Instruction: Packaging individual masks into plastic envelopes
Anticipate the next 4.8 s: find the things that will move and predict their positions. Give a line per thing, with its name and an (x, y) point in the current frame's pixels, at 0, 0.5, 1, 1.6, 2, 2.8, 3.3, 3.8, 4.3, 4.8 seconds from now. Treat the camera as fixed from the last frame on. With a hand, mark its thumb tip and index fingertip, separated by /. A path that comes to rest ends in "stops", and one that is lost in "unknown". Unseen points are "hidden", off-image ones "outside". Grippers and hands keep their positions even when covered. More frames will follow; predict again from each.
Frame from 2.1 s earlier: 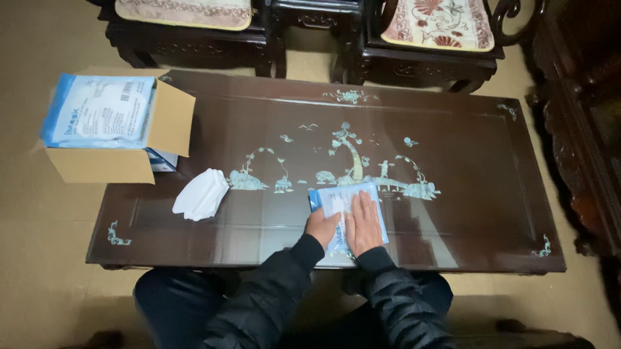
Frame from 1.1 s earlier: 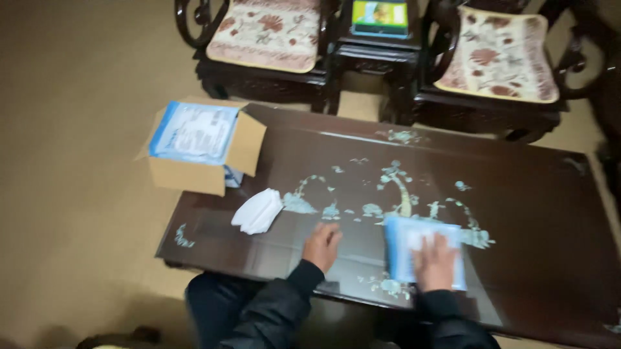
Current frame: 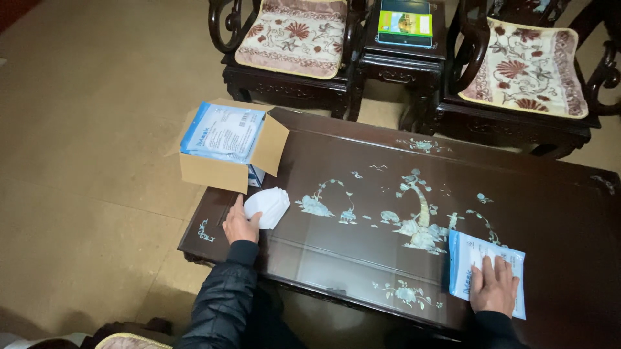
blue and white plastic envelope: (486, 273) (484, 269) (484, 269) (484, 269) (484, 269) (484, 269) (486, 269) (421, 251) (406, 255) (407, 254)
white folded face mask: (266, 207) (373, 234) (385, 232) (385, 228) (386, 227) (372, 244) (375, 246) (385, 256) (387, 249) (394, 245)
left hand: (257, 214)/(241, 196) (358, 234)/(355, 231) (370, 234)/(369, 230) (377, 239)/(374, 239) (376, 242)/(376, 239) (378, 235)/(371, 233) (376, 238)/(372, 235) (386, 251)/(383, 251) (393, 238)/(388, 240) (406, 251)/(393, 249)
right hand: (475, 269)/(485, 257) (448, 252)/(448, 248) (398, 230)/(402, 230) (385, 241)/(385, 243) (387, 244)/(386, 245) (414, 247)/(423, 241) (453, 265)/(465, 264) (407, 259)/(407, 261) (412, 253)/(420, 236) (409, 255)/(420, 236)

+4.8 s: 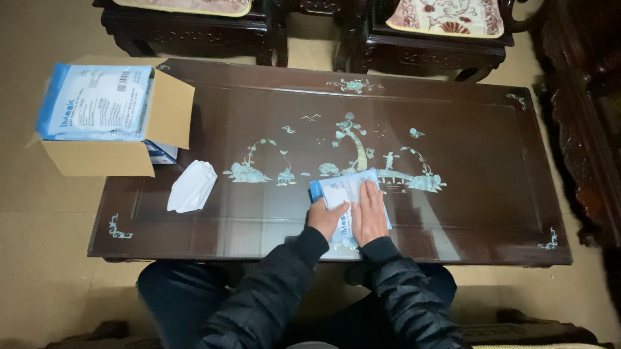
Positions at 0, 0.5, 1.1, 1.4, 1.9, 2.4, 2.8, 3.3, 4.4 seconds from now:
blue and white plastic envelope: (350, 207) (349, 206) (354, 205) (415, 196) (422, 197) stops
white folded face mask: hidden hidden hidden hidden hidden (192, 183) (269, 178) (324, 183) (326, 189)
left hand: (349, 203)/(338, 202) (344, 202)/(339, 202) (301, 196)/(297, 194) (300, 199)/(298, 196) (219, 188)/(218, 184) (190, 198)/(163, 184) (260, 191)/(252, 189) (311, 191)/(309, 189) (321, 200)/(321, 198)
right hand: (353, 205)/(362, 185) (349, 207)/(357, 186) (348, 204)/(358, 185) (407, 195)/(417, 181) (418, 196)/(425, 183) (416, 196)/(423, 184) (413, 196)/(424, 183) (414, 194)/(428, 183) (334, 199)/(334, 201)

